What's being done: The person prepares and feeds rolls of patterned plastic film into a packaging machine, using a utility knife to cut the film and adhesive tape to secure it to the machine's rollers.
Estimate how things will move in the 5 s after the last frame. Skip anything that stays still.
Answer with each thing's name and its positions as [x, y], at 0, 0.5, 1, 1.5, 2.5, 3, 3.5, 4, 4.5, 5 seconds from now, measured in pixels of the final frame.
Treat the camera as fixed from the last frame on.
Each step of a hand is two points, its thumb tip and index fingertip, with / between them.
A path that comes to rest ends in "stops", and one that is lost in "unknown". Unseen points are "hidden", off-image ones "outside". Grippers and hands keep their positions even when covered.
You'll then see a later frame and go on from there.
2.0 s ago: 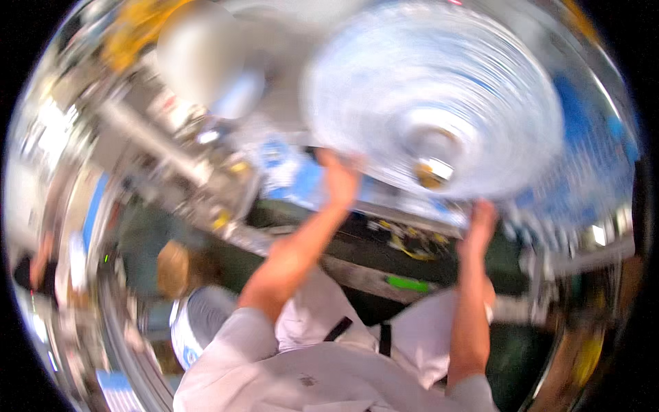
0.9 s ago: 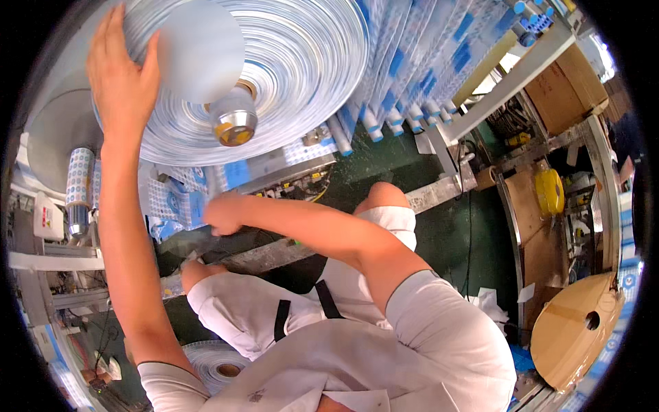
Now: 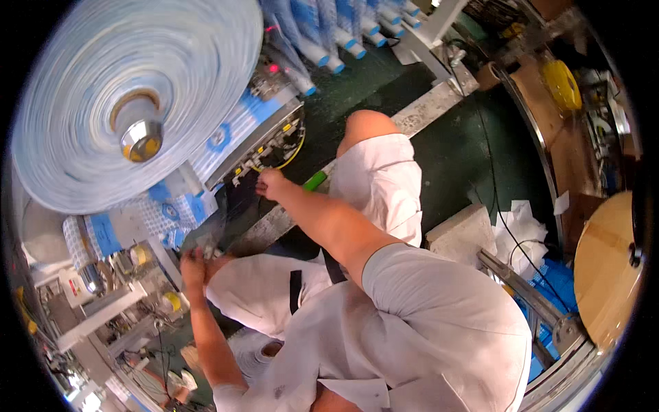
brown cardboard core: [79, 241] [79, 241] [79, 241] [89, 269] [181, 262] [172, 245] [174, 255] [223, 294] [202, 236] [189, 309]
leftover strip of patterned film: [105, 233] [105, 233] [105, 233] [117, 252] [216, 265] [210, 245] [228, 225] [208, 221] [234, 256] [219, 171]
left hand: [197, 247]/[191, 251] [204, 260]/[201, 263] [139, 268]/[125, 273] [97, 277]/[86, 278] [180, 285]/[180, 283] [176, 279]/[173, 274] [167, 280]/[168, 265] [190, 288]/[204, 280] [192, 257]/[197, 246] [163, 313]/[169, 308]
right hand: [259, 176]/[257, 174] [271, 180]/[270, 176] [258, 186]/[261, 189] [270, 198]/[270, 198] [186, 253]/[185, 241] [186, 235]/[199, 236] [217, 222]/[223, 232] [176, 193]/[169, 194] [247, 239]/[237, 255] [258, 97]/[264, 86]

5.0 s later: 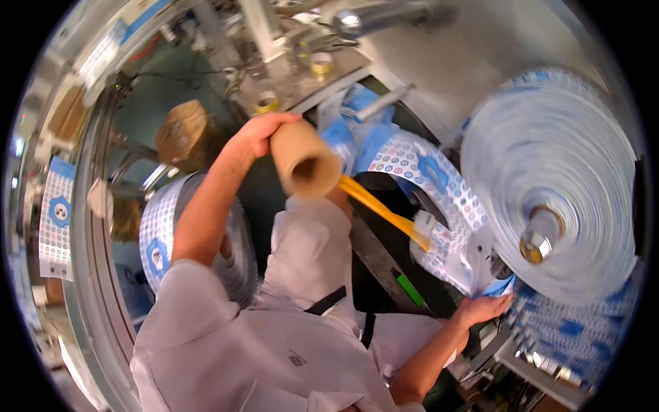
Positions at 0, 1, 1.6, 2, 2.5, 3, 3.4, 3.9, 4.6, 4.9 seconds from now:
brown cardboard core: [304, 158] [146, 182] [149, 178] hidden hidden hidden hidden [164, 194] stops
leftover strip of patterned film: [438, 206] [415, 234] [424, 232] [446, 241] [382, 143] [345, 149] stops
large roll of blue patterned film: [191, 237] [191, 237] [191, 237] [191, 237] [191, 237] [212, 246] [205, 249] [202, 250] [188, 257] [213, 252]
left hand: [298, 114]/[302, 122] [137, 175]/[135, 174] [146, 178]/[147, 177] [162, 181]/[161, 182] [306, 170]/[311, 159] [209, 174]/[201, 165] [174, 204]/[151, 207] [181, 219]/[163, 217] [244, 309]/[247, 306] [233, 322]/[234, 330]
right hand: [508, 292]/[509, 285] [446, 263]/[446, 275] [466, 257]/[466, 269] [499, 259]/[506, 253] [394, 161]/[399, 151] [362, 261]/[367, 240] [358, 267]/[367, 241] [377, 273]/[379, 242] [189, 239]/[180, 213] [192, 243]/[181, 219]

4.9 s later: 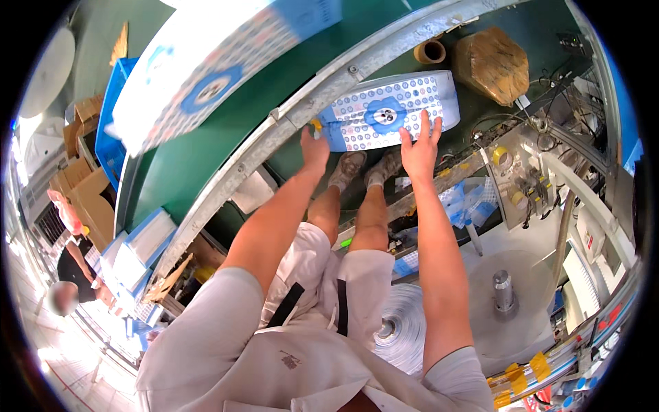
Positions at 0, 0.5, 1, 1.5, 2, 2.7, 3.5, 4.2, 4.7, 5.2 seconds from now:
large roll of blue patterned film: [386, 113] [382, 116] [380, 114] [364, 109] [366, 116] [373, 121] [380, 134] [407, 202] [421, 250] [451, 261]
left hand: [318, 132]/[307, 126] [329, 127]/[311, 115] [367, 115]/[343, 92] [374, 137]/[341, 136] [371, 130]/[346, 111] [398, 115]/[418, 105] [420, 168]/[438, 148] [462, 299]/[477, 279] [435, 371]/[454, 361] [416, 372]/[454, 377]
right hand: [402, 130]/[425, 112] [411, 131]/[432, 111] [415, 121]/[433, 128] [387, 95]/[419, 81] [395, 134]/[413, 134] [401, 165]/[397, 147] unknown

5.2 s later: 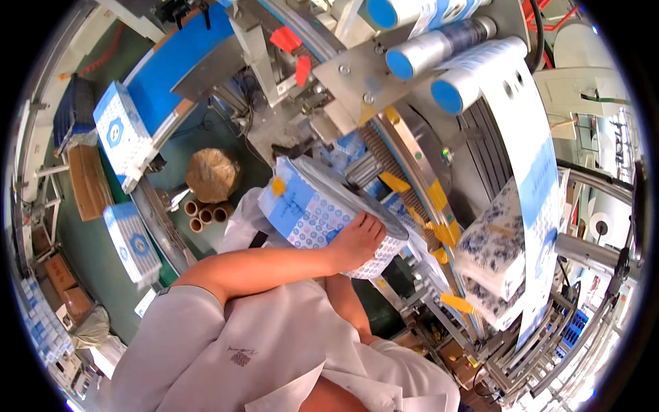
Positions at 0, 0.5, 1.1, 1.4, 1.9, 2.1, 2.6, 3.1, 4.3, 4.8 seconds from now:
large roll of blue patterned film: [332, 216] [348, 211] [351, 192] [373, 154] [393, 155] [396, 147] [396, 146] [403, 130] [412, 125] [408, 124]
strip of yellow tape: [278, 186] [278, 186] hidden hidden hidden hidden hidden [436, 131] [437, 115] [437, 109]
left hand: [374, 252]/[382, 222] [320, 219]/[346, 203] [329, 179]/[352, 163] [367, 169]/[380, 155] [415, 178]/[425, 160] [420, 205]/[431, 188] [414, 172]/[416, 153] [421, 161]/[423, 141] [416, 149]/[419, 126] [408, 145]/[416, 126]

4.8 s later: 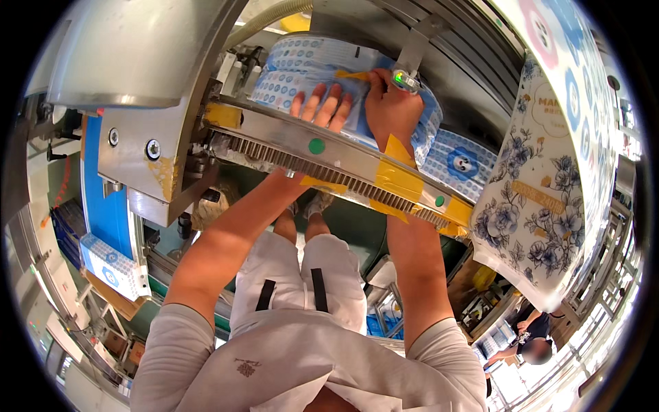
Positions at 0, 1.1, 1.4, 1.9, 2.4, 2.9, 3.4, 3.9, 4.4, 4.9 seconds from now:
large roll of blue patterned film: [342, 91] [345, 142] stops
strip of yellow tape: [352, 75] [399, 266] [450, 301] [451, 331] [454, 371] [463, 401] [455, 396] [457, 395] [461, 389] [435, 354]
left hand: [347, 130]/[347, 96] [375, 245]/[415, 218] [444, 312]/[460, 296] [450, 342]/[450, 339] [414, 394]/[430, 403] outside outside outside outside [368, 366]/[410, 318]
right hand: [377, 76]/[378, 73] [409, 270]/[404, 267] [463, 313]/[457, 306] [472, 352]/[468, 346] [479, 381]/[469, 381] outside/[465, 411] outside/[458, 411] [481, 405]/[473, 405] [479, 403]/[477, 398] [451, 369]/[445, 360]

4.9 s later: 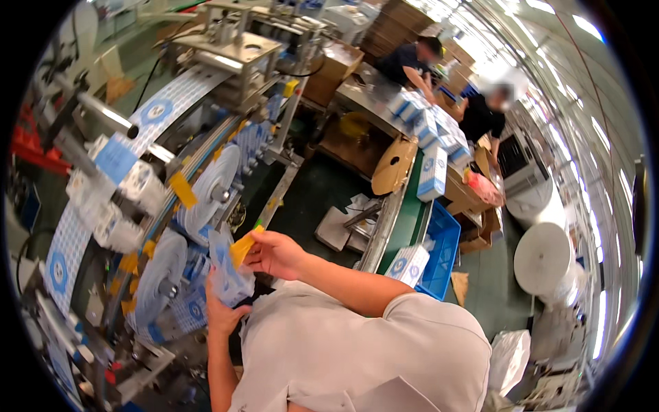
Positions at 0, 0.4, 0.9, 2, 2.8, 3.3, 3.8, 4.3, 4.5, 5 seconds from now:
green utility knife: [258, 229] [258, 229] [258, 229] [258, 229] [258, 229] [258, 229] [213, 295] [222, 294] [230, 293] [215, 299]
strip of yellow tape: [243, 247] [251, 269] [239, 320] stops
left hand: [243, 304]/[215, 269] [214, 298]/[214, 289] [236, 309]/[233, 291] [276, 317]/[271, 316] [240, 303]/[237, 304] [239, 310]/[240, 309] [227, 312]/[228, 313] [221, 315]/[224, 313] [222, 312]/[226, 314] [243, 298]/[240, 303]
right hand: [253, 233]/[239, 242] [271, 253]/[253, 253] [226, 261]/[243, 271] [253, 273]/[254, 267] [269, 221]/[265, 218] [262, 219]/[259, 216] [220, 298]/[218, 297] [226, 295]/[223, 293] [228, 291]/[227, 293] [223, 297]/[224, 294]

